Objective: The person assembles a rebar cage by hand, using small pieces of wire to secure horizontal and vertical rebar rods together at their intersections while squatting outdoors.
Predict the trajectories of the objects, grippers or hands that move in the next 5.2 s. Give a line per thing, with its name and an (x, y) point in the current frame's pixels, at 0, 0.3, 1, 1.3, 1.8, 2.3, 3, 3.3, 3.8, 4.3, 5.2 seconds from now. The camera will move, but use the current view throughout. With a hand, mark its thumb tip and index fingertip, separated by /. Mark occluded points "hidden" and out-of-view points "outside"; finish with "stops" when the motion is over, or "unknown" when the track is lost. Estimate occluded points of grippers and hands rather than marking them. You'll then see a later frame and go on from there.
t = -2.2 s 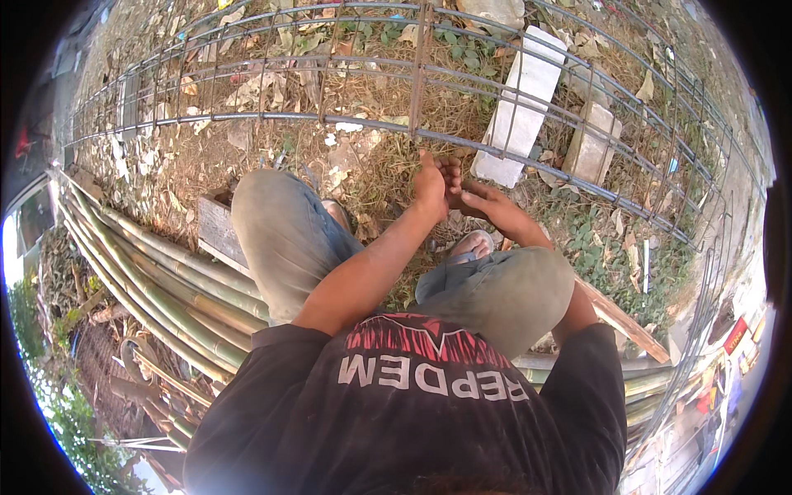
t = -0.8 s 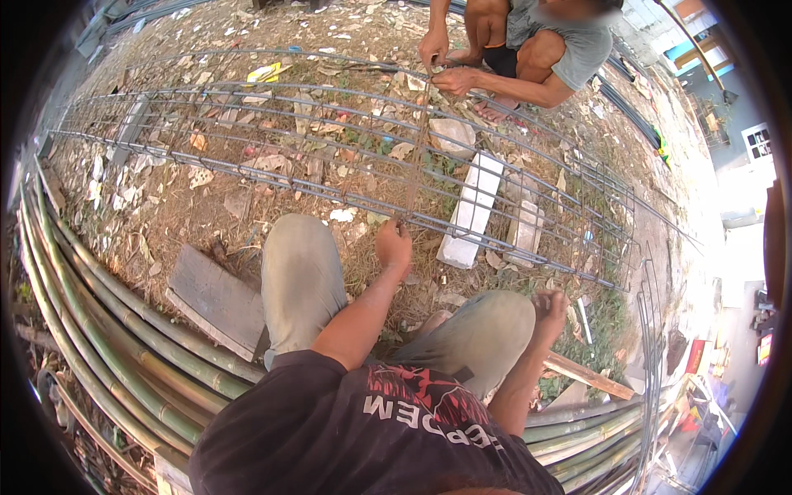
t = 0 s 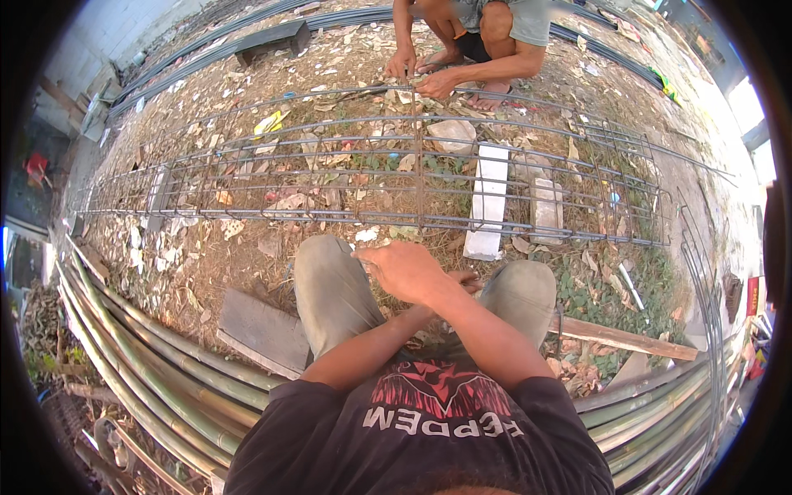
thin piece of tie wire: (351, 255) (356, 246) (348, 241) (349, 240) (347, 242) (345, 246) (349, 245) (350, 245) (349, 243) stops

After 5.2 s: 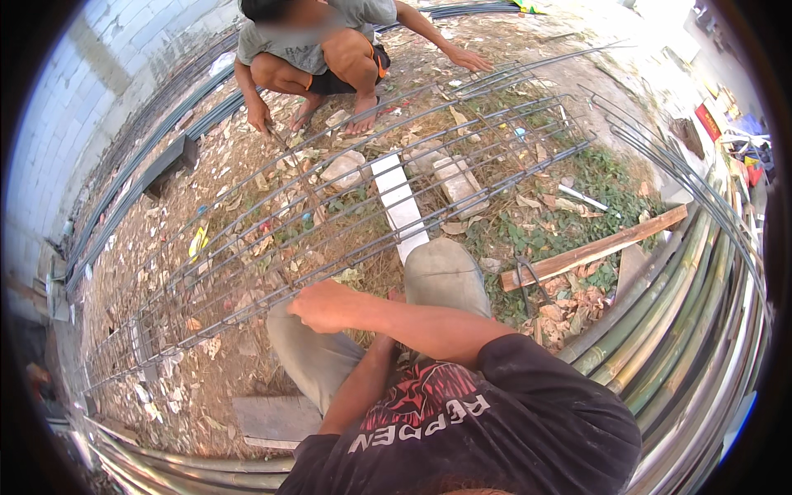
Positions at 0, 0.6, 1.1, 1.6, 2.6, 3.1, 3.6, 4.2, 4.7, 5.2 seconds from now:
thin piece of tie wire: (287, 309) (288, 309) (287, 308) (285, 302) (316, 241) (431, 240) (508, 188) (598, 127) hidden hidden
left hand: (407, 297)/(407, 290) (408, 300)/(408, 294) (408, 301)/(408, 294) (409, 298)/(409, 291) (416, 336)/(419, 328) (376, 390)/(371, 387) (390, 365)/(376, 360) (202, 389)/(221, 391) (148, 390)/(174, 400) (175, 443)/(194, 443)
right hand: (313, 318)/(311, 317) (312, 320)/(308, 315) (315, 317)/(312, 317) (314, 311)/(311, 309) (333, 259)/(331, 257) (434, 255)/(430, 251) (642, 429)/(639, 421) (596, 119)/(583, 127) (401, 173)/(402, 188) (210, 152)/(216, 166)

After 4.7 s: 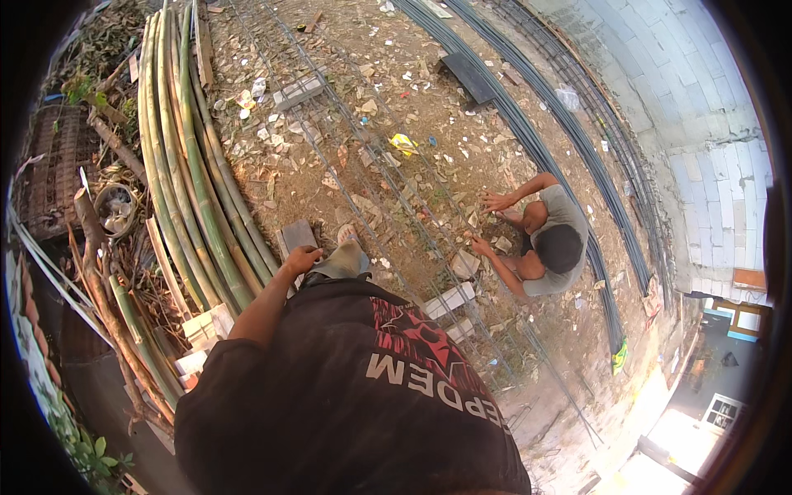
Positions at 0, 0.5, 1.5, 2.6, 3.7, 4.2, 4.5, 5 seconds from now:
left hand: (322, 250)/(318, 254) (285, 248)/(288, 253) (388, 124)/(384, 135) (346, 6)/(347, 12) outside outside outside outside
right hand: (441, 337)/(437, 334) (450, 247)/(444, 245) (518, 115)/(512, 116) (451, 33)/(452, 36) outside outside outside outside

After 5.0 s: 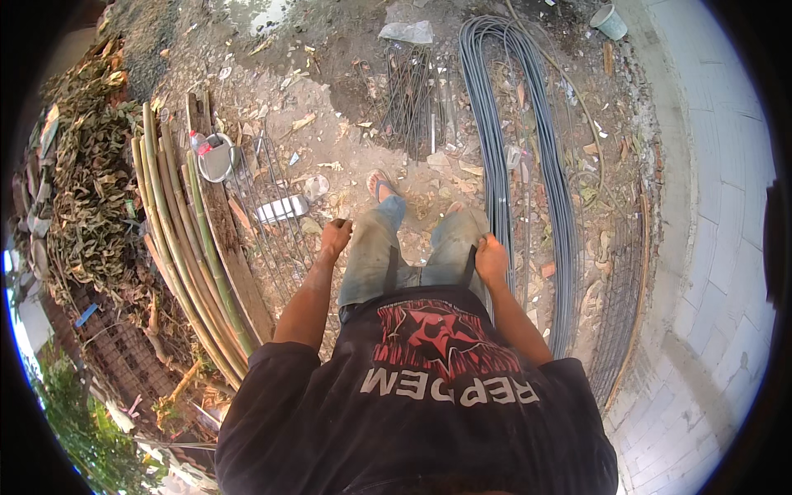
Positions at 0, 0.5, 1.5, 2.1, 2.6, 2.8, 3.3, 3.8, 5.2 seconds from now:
bunch of short hooked rebar pieces: hidden (401, 92) (398, 81) (413, 62) (389, 162) (371, 151) (468, 185) (517, 338) (535, 409)
thin piece of tie wire: hidden hidden hidden hidden (479, 288) (394, 335) (401, 352) (376, 382) (452, 465)
left hand: (349, 221)/(349, 225) (412, 120)/(402, 120) (404, 104)/(400, 103) (398, 77)/(395, 97) (381, 169)/(356, 162) (372, 164)/(349, 157) (464, 209)/(449, 179) (499, 340)/(500, 316) (525, 414)/(533, 402)
right hand: (483, 240)/(484, 240) (464, 203)/(464, 202) (475, 203)/(474, 202) (457, 202)/(457, 203) (470, 297)/(465, 292) (393, 337)/(390, 333) (402, 358)/(401, 353) (374, 384)/(374, 381) (453, 465)/(453, 462)

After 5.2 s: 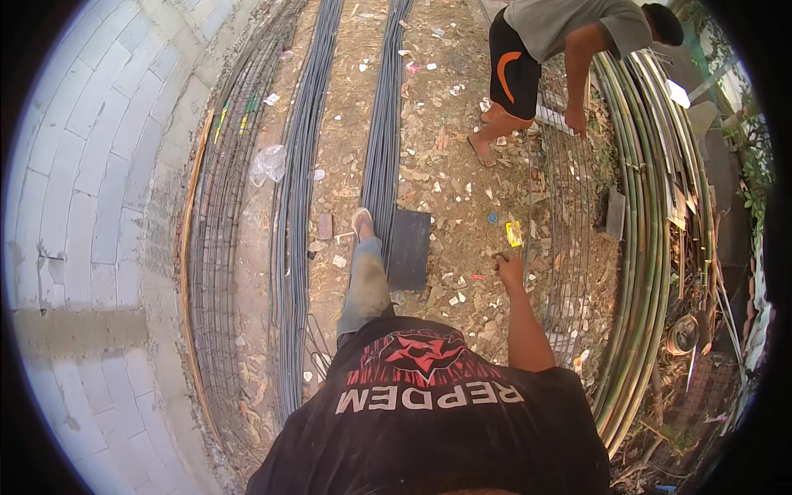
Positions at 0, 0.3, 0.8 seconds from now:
bunch of short hooked rebar pieces: (319, 366) (304, 254) (309, 107)
thin piece of tie wire: (497, 256) (478, 222) (450, 176)
left hand: (336, 372)/(324, 382) (313, 245)/(306, 262) (309, 113)/(298, 130)
right hand: (495, 261)/(491, 262) (467, 270)/(466, 271) (451, 174)/(448, 177)

